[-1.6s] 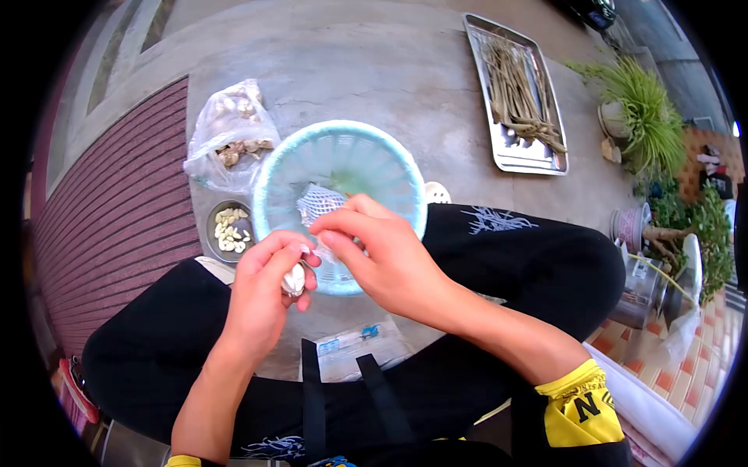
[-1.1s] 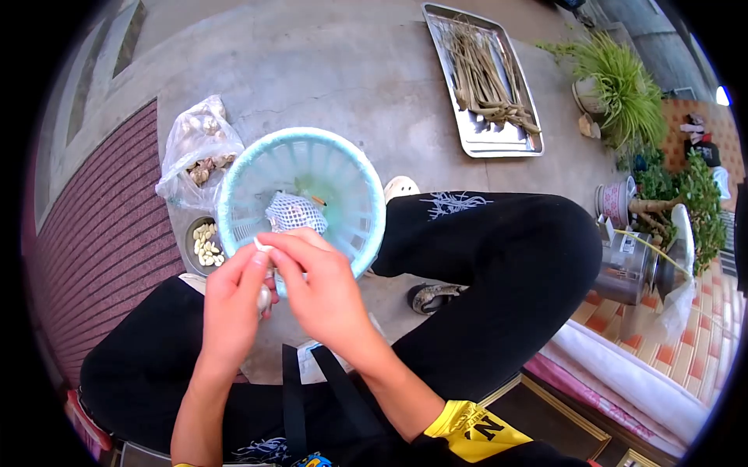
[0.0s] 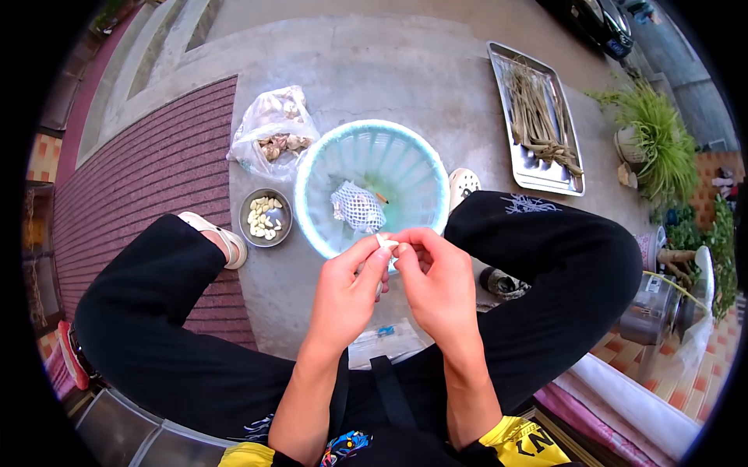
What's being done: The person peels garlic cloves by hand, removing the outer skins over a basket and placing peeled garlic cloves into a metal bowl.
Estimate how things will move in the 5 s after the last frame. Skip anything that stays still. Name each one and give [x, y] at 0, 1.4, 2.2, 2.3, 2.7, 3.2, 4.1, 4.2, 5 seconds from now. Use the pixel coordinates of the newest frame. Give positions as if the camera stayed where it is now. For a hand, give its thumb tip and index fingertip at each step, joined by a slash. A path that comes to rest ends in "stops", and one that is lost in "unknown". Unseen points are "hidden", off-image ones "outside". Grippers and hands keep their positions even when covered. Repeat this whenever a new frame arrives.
single garlic clove: [387, 243] [361, 218] [365, 213] [368, 217] [360, 217] [354, 211] [351, 206] [353, 205] [363, 212]
partial white garlic bulb: hidden [355, 255] [353, 247] [355, 248] [351, 246] [340, 241] [342, 240] [343, 238] [348, 247]
left hand: [385, 251]/[395, 242] [352, 213]/[372, 214] [349, 213]/[363, 205] [354, 215]/[366, 207] [354, 213]/[364, 203] [349, 213]/[347, 208] [335, 209]/[343, 197] [338, 209]/[344, 198] [355, 215]/[356, 207]
right hand: [406, 246]/[397, 242] [376, 217]/[374, 212] [374, 214]/[369, 209] [381, 212]/[375, 210] [386, 213]/[389, 209] [370, 223]/[369, 213] [368, 224]/[374, 210] [366, 224]/[372, 211] [380, 213]/[382, 206]

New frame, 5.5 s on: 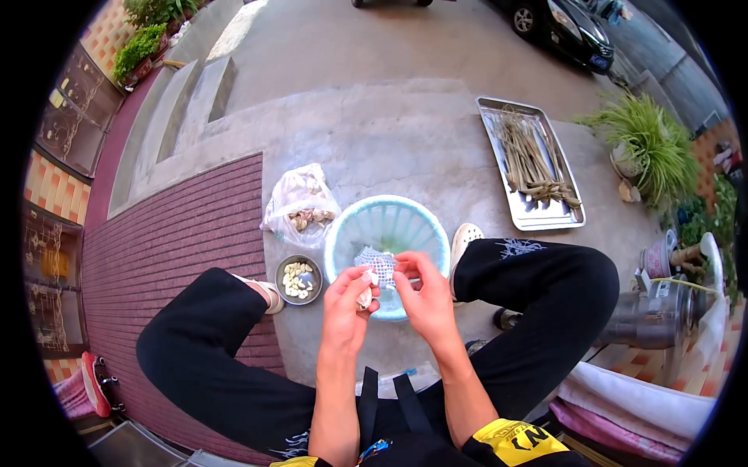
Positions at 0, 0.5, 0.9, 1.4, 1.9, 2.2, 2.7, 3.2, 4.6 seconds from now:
left hand: [368, 275]/[371, 271] [371, 281]/[376, 278] [365, 273]/[368, 270] [379, 276]/[380, 272] [363, 275]/[368, 268] [368, 274]/[371, 267] [371, 274]/[377, 268] [367, 277]/[372, 269] [352, 276]/[358, 268]
right hand: [397, 269]/[399, 262] [396, 274]/[397, 275] [384, 282]/[386, 273] [396, 277]/[397, 272] [384, 280]/[384, 274] [387, 279]/[381, 277] [391, 276]/[384, 277] [389, 280]/[384, 279] [367, 273]/[369, 271]

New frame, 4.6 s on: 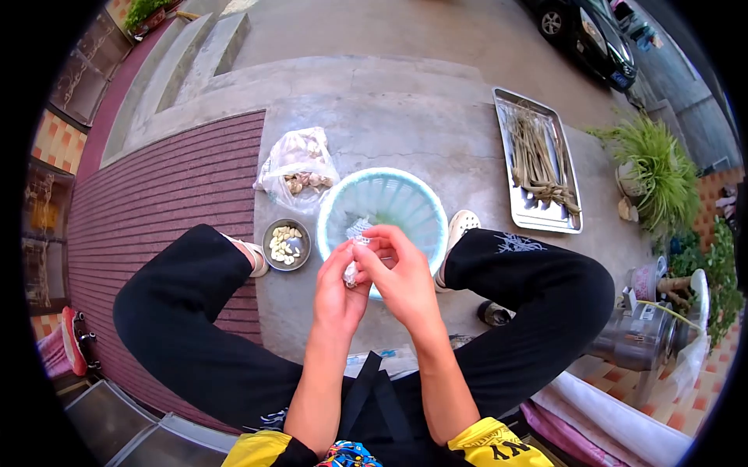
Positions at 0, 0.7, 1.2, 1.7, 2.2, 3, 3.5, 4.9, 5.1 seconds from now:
single garlic clove: [361, 242] [364, 247] [375, 253] [371, 248] [367, 244] [371, 251] [371, 251] [376, 256] [376, 256]
left hand: [347, 248]/[354, 241] [353, 247]/[358, 243] [378, 262]/[379, 241] [364, 259]/[362, 241] [365, 254]/[364, 238] [373, 257]/[372, 241] [367, 257]/[365, 248] [375, 266]/[369, 257] [373, 265]/[367, 256]
right hand: [365, 247]/[367, 245] [377, 248]/[380, 238] [383, 247]/[388, 239] [371, 248]/[373, 246] [385, 242]/[386, 238] [380, 248]/[383, 249] [386, 241]/[376, 259] [395, 235]/[386, 270] [395, 233]/[387, 273]

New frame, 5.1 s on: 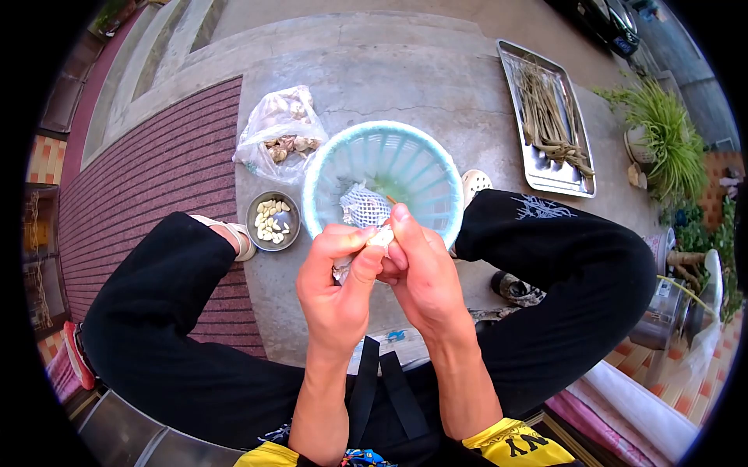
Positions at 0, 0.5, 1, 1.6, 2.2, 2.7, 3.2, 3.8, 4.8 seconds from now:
single garlic clove: [381, 238] [351, 224] [358, 217] [351, 221] [357, 225] [363, 228] [373, 238] [360, 254] hidden
partial white garlic bulb: [342, 270] [338, 271] [347, 266] [350, 267] [354, 268] [355, 267] [363, 275] [349, 284] [335, 260]
left hand: [377, 252]/[367, 239] [331, 229]/[342, 227] [342, 227]/[351, 224] [339, 226]/[355, 226] [340, 226]/[348, 227] [356, 227]/[358, 224] [368, 232]/[372, 225] [345, 232]/[355, 237] [366, 236]/[362, 224]
right hand: [406, 205]/[397, 262] [382, 221]/[386, 225] [375, 221]/[377, 207] [370, 229]/[371, 216] [368, 234]/[368, 219] [379, 239]/[378, 229] [388, 239]/[386, 227] [361, 266]/[367, 240] [389, 244]/[391, 233]

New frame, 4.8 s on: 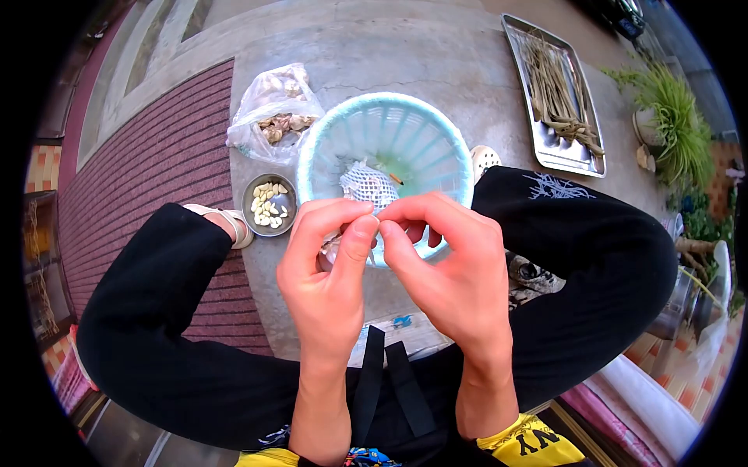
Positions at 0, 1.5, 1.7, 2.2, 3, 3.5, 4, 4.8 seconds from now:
single garlic clove: hidden [381, 217] [380, 222] [371, 213] [363, 211] [356, 217] [352, 220] [344, 228]
partial white garlic bulb: [331, 251] [333, 250] [333, 250] [332, 249] [347, 256] [341, 255] [340, 257] [337, 263]
left hand: [366, 221]/[361, 207] [372, 225]/[372, 209] [365, 221]/[368, 208] [359, 220]/[364, 204] [328, 210]/[344, 198] [325, 210]/[340, 207] [321, 210]/[341, 205] [321, 209]/[334, 205]
right hand: [394, 230]/[396, 217] [399, 224]/[401, 217] [399, 226]/[408, 222] [389, 215]/[391, 206] [379, 227]/[377, 198] [390, 217]/[385, 206] [371, 236]/[365, 212] [353, 242]/[354, 223]

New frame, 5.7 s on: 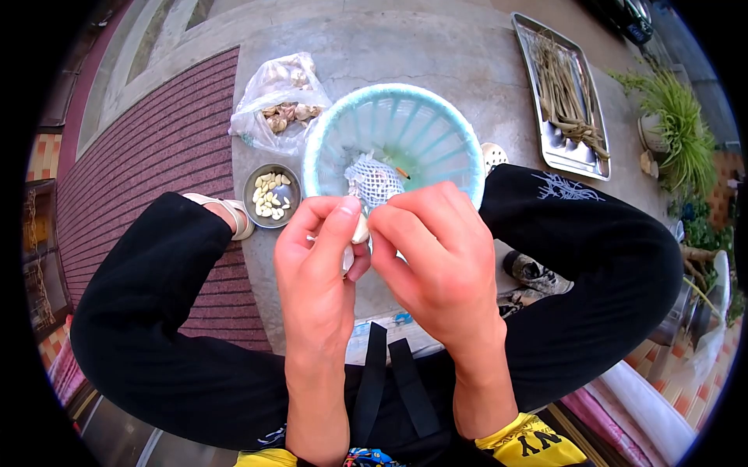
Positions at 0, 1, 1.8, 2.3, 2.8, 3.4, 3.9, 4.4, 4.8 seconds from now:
single garlic clove: [360, 229] [292, 221] hidden hidden hidden hidden hidden hidden hidden
partial white garlic bulb: [347, 258] [298, 246] [289, 247] outside outside outside outside [448, 455] [460, 404]
left hand: [342, 201]/[351, 210] [285, 212]/[295, 212] [270, 226]/[274, 220] outside outside outside outside outside [505, 399]/[519, 394]
right hand: [391, 231]/[384, 221] [398, 190]/[399, 192] unknown

